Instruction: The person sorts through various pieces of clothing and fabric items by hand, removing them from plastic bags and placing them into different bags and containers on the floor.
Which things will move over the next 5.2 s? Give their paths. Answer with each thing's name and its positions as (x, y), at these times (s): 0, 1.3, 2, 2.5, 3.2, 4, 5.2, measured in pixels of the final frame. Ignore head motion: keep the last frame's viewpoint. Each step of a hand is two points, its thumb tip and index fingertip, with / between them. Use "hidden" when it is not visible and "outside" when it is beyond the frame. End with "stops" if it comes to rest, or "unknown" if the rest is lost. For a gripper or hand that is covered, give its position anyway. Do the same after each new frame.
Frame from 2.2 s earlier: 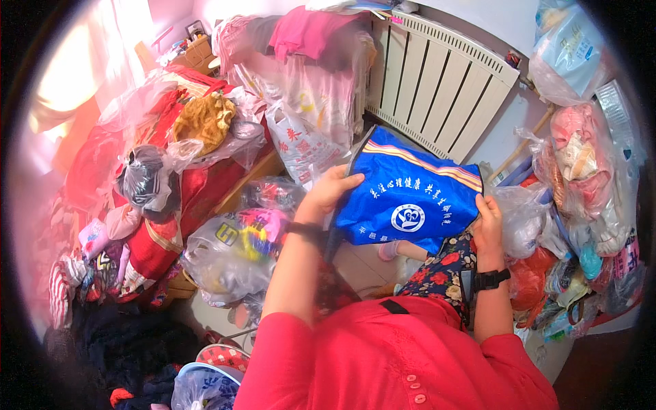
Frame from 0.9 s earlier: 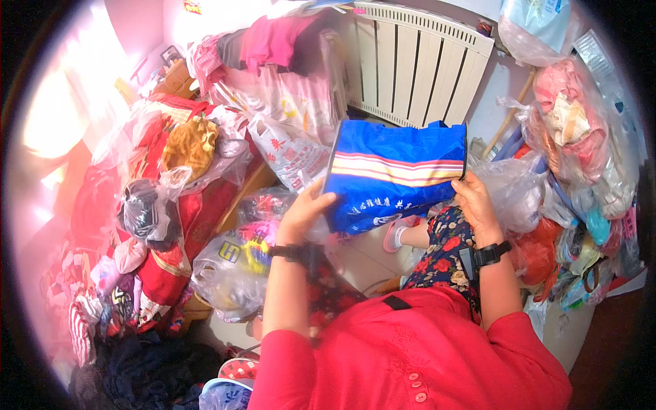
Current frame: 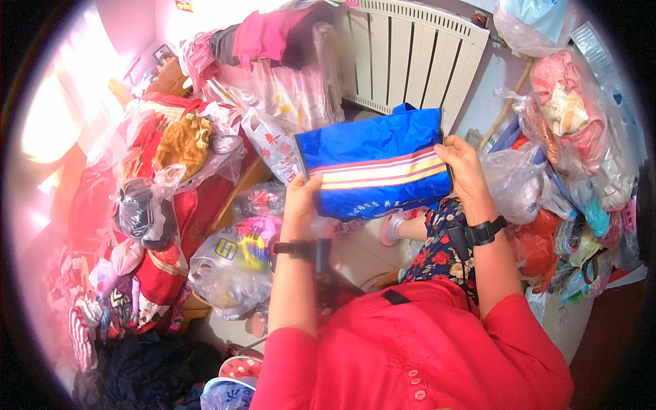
blue tote bag with stripes: (374, 167) (392, 189) (379, 183) (378, 180) (379, 155) (352, 173) (356, 218)
left hand: (320, 172)/(323, 168) (339, 206)/(336, 188) (357, 216)/(350, 197) (358, 226)/(351, 203) (343, 224)/(333, 200) (348, 202)/(347, 189) (305, 215)/(304, 215)
right hand: (440, 144)/(439, 144) (472, 120)/(459, 120) (440, 110)/(433, 112) (437, 98)/(428, 104) (446, 97)/(440, 94) (378, 226)/(366, 206) (400, 180)/(400, 180)

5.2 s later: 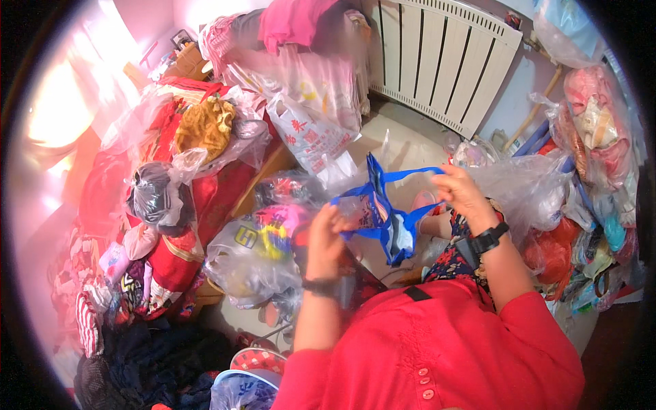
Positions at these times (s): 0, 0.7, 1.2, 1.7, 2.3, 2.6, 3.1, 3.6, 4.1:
blue tote bag with stripes: (387, 213) (401, 205) (400, 210) (401, 206) (396, 162) (362, 160) (354, 184) (402, 200) (402, 192)
left hand: (335, 206)/(333, 207) (296, 216)/(296, 212) (331, 218)/(329, 207) (386, 237)/(388, 233) (386, 175)/(397, 168) (365, 170)/(377, 163) (352, 188)/(367, 181) (387, 170)/(401, 165) (369, 176)/(385, 170)
right hand: (434, 177)/(434, 176) (481, 165)/(486, 168) (433, 170)/(422, 164) (472, 161)/(465, 153) (381, 309)/(358, 280) (470, 166)/(471, 156) (465, 159)/(459, 152) (469, 134)/(463, 137) (459, 161)/(466, 150)

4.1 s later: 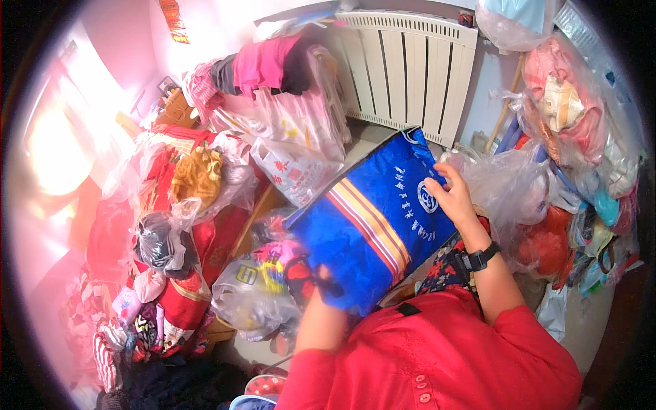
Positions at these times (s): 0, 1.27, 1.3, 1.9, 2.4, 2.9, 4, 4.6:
blue tote bag with stripes: (374, 217) (353, 189) (351, 189) (360, 195) (360, 157) (362, 164) (374, 188) (399, 107)
left hand: (339, 209)/(354, 201) (320, 168)/(326, 166) (322, 167)/(328, 163) (329, 142)/(332, 141) (323, 185)/(326, 176) (324, 192)/(329, 185) (330, 200)/(335, 198) (352, 197)/(369, 188)
right hand: (428, 177)/(435, 165) (401, 169)/(400, 162) (388, 183)/(387, 179) (357, 137)/(361, 134) (408, 81)/(399, 88) (421, 115)/(416, 100) (386, 107)/(366, 88) outside

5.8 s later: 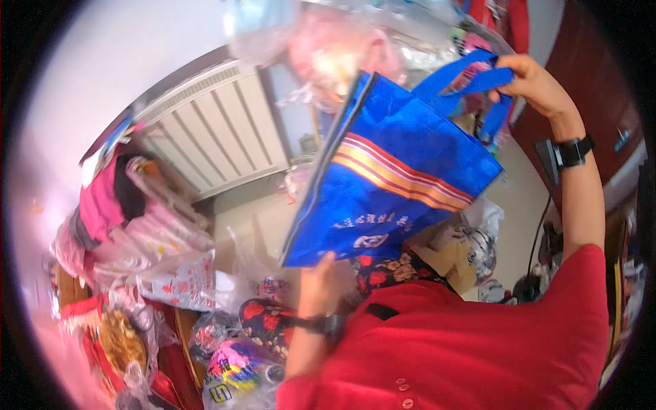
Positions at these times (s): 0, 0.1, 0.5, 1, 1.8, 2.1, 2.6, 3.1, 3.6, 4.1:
blue tote bag with stripes: (390, 174) (406, 165) (514, 153) (530, 189) (491, 212) (484, 222) (474, 221) stops
left hand: (332, 252)/(328, 239) (348, 249)/(342, 234) (403, 265)/(415, 253) (394, 253)/(400, 244) (390, 253)/(396, 246) (393, 251)/(397, 245) (315, 257)/(316, 256) (297, 272)/(298, 264) (246, 274)/(249, 271) (261, 265)/(262, 261)
right hand: (502, 86)/(498, 82) (513, 81)/(510, 80) (566, 75)/(558, 69) (580, 115)/(576, 113) (487, 245)/(489, 240) (477, 264)/(478, 258) (446, 257)/(448, 258) (406, 226)/(405, 222) (307, 230)/(307, 230) (316, 183)/(314, 176)

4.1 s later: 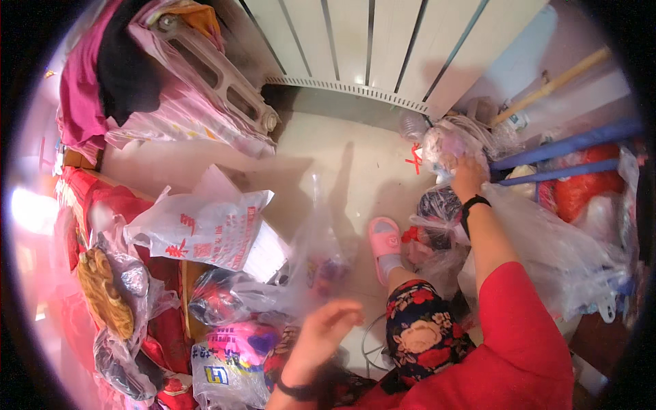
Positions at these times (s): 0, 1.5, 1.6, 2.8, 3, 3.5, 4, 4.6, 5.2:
clear plastic bag of pale pink and white clothes: (451, 147) (418, 399) (419, 396) outside outside (406, 400) (405, 409) outside outside
left hand: (352, 313)/(357, 306) outside/(392, 390) (393, 409)/(391, 384) (414, 386)/(412, 370) (413, 392)/(419, 379) (384, 378)/(385, 370) (334, 379)/(339, 379) (292, 357)/(290, 351) (221, 398)/(225, 375)
right hand: (458, 169)/(461, 157) (460, 352)/(454, 336) (463, 348)/(459, 331) (503, 398)/(496, 394) (485, 369)/(480, 360) (433, 342)/(442, 341) (449, 333)/(443, 334) (445, 359)/(441, 356) (491, 404)/(464, 393)

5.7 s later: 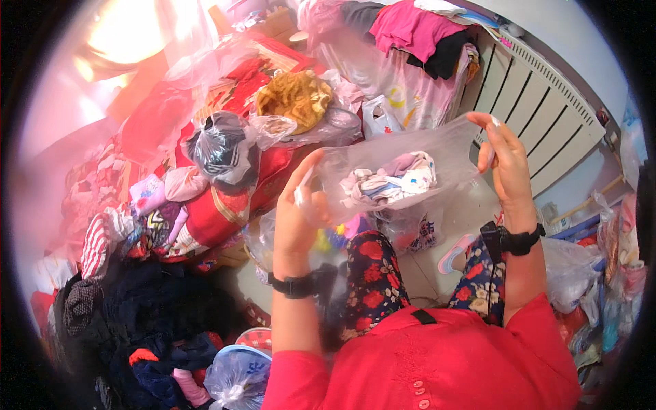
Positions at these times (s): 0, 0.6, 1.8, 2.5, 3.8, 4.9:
clear plastic bag of pale pink and white clothes: (393, 177) (448, 195) (412, 177) (405, 185) (409, 182) (406, 192)
left hand: (307, 173)/(318, 153) (356, 144)/(366, 123) (364, 172)/(361, 162) (378, 182)/(375, 162) (382, 183)/(381, 164) (380, 186)/(377, 167)
right hand: (493, 121)/(476, 116) (543, 114)/(523, 103) (451, 154)/(447, 153) (413, 177)/(413, 173) (426, 168)/(422, 166) (413, 197)/(409, 184)

